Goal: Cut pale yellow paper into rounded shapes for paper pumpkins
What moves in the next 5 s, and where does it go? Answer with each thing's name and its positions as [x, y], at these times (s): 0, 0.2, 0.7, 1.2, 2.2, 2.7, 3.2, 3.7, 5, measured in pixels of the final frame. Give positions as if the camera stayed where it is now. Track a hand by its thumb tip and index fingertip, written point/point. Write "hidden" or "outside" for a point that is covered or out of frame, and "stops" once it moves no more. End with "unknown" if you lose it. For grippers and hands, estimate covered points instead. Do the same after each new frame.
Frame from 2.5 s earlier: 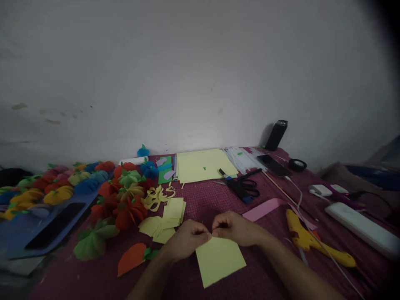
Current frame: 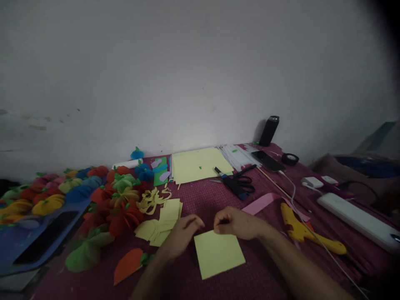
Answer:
pale yellow paper sheet: [219, 253] [216, 259] [207, 252] [210, 257] [216, 256] [207, 247] [212, 260] [220, 256] [218, 197]
left hand: [200, 222]/[201, 230] [211, 234]/[209, 247] [204, 233]/[202, 245] [205, 237]/[208, 244] [206, 234]/[208, 241] [199, 229]/[202, 237] [204, 238]/[207, 244] [199, 225]/[199, 231] [181, 206]/[182, 201]
right hand: [218, 230]/[217, 235] [215, 235]/[213, 240] [221, 220]/[223, 225] [210, 234]/[210, 241] [211, 232]/[212, 238] [222, 220]/[226, 225] [212, 236]/[212, 240] [222, 234]/[222, 238] [223, 195]/[222, 192]

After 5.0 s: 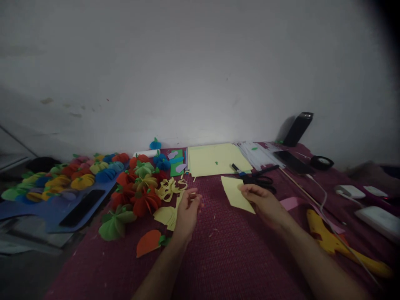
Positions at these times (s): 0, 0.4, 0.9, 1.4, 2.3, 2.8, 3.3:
pale yellow paper sheet: [238, 193] [236, 194] [225, 220] [230, 227] [228, 230] [226, 230] [225, 227]
blue and black utility knife: [247, 178] [247, 178] [247, 178] [252, 178] [248, 179] [233, 243] [231, 239]
left hand: [200, 198]/[200, 193] [220, 231]/[224, 225] [209, 207]/[215, 199] [231, 243]/[237, 229] [218, 244]/[232, 227] [219, 255]/[233, 238] [225, 259]/[232, 233]
right hand: [244, 192]/[242, 189] [244, 191]/[241, 188] [233, 211]/[228, 210] [247, 193]/[247, 187] [253, 185]/[249, 175] [247, 252]/[241, 224] [245, 243]/[240, 229]

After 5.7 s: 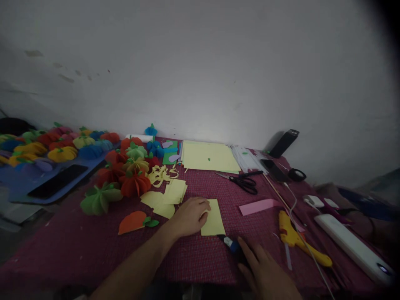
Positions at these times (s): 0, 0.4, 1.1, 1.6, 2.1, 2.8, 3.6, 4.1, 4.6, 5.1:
blue and black utility knife: [237, 251] [238, 251] [240, 248] [240, 245] [239, 243] [238, 238] [240, 233] [237, 231] [239, 228] [234, 223]
left hand: [209, 215]/[216, 209] [219, 230]/[223, 212] [221, 234]/[224, 211] stops
right hand: [241, 263]/[238, 240] [243, 264]/[238, 241] [248, 263]/[238, 241] [247, 258]/[237, 237] [245, 254]/[235, 234] [245, 249]/[235, 230] [243, 241]/[234, 224] [242, 240]/[233, 223] [244, 237]/[236, 221] [238, 230]/[229, 215]

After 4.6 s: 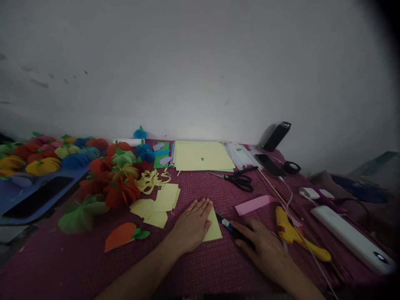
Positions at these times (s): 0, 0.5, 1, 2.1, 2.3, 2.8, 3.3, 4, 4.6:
blue and black utility knife: [235, 231] [230, 226] [232, 223] [228, 214] [231, 215] [238, 210] [226, 187] [241, 189] [241, 189]
left hand: [211, 223]/[214, 204] [211, 222]/[215, 204] [211, 222]/[216, 203] [210, 221]/[216, 203] [211, 221]/[216, 203] [210, 221]/[216, 203] [200, 218]/[204, 193] [194, 214]/[203, 194] [196, 211]/[199, 192]
right hand: [240, 240]/[232, 223] [234, 233]/[224, 218] [237, 231]/[228, 216] [230, 222]/[224, 207] [232, 222]/[226, 208] [240, 218]/[236, 204] [226, 193]/[228, 180] [212, 207]/[209, 198] [214, 200]/[212, 203]

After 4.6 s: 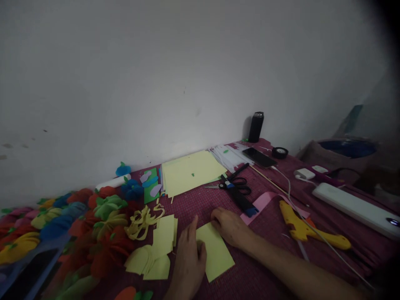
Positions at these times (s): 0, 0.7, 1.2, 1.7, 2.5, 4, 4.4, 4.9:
pale yellow paper sheet: [213, 251] [213, 260] stops
small pale yellow paper piece: hidden [206, 231] [210, 238] [210, 243] [208, 240] [202, 231] [201, 233] [201, 244]
left hand: [199, 243]/[197, 218] [204, 236]/[201, 223] [206, 237]/[211, 233] [201, 234]/[205, 227] [197, 236]/[199, 229] [192, 228]/[202, 227] [197, 229]/[202, 230] [198, 232]/[203, 232]
right hand: [215, 221]/[214, 224] [217, 209]/[218, 216] [213, 210]/[212, 215] [211, 228]/[210, 236] [214, 230]/[208, 236] [209, 225]/[216, 235] [208, 228]/[215, 238] [207, 237]/[212, 247]

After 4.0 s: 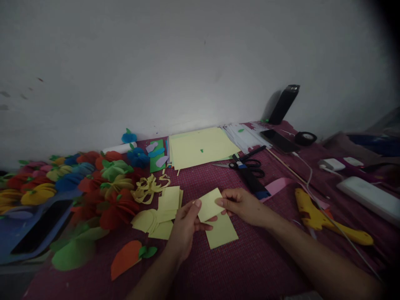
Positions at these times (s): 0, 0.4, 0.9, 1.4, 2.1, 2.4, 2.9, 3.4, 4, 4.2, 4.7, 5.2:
small pale yellow paper piece: [209, 205] [209, 207] [208, 217] [214, 225] [219, 206] [214, 201] [212, 215] [217, 216] [219, 225] [221, 222] [223, 230] [217, 222]
left hand: [201, 201]/[209, 202] [205, 203]/[210, 204] [206, 206]/[210, 206] [210, 210]/[215, 211] [213, 209]/[217, 212] [211, 208]/[214, 208] [204, 206]/[210, 207] [209, 210]/[214, 219] [210, 211]/[210, 226] [209, 211]/[208, 226] [214, 217]/[215, 231] [206, 212]/[204, 226]
right hand: [218, 201]/[223, 211] [218, 203]/[223, 213] [215, 212]/[218, 221] [213, 207]/[215, 212] [224, 190]/[227, 198] [220, 195]/[222, 204] [216, 216]/[218, 224] [220, 204]/[223, 212] [218, 207]/[224, 215] [223, 201]/[227, 209] [218, 211]/[220, 218] [227, 191]/[227, 199]

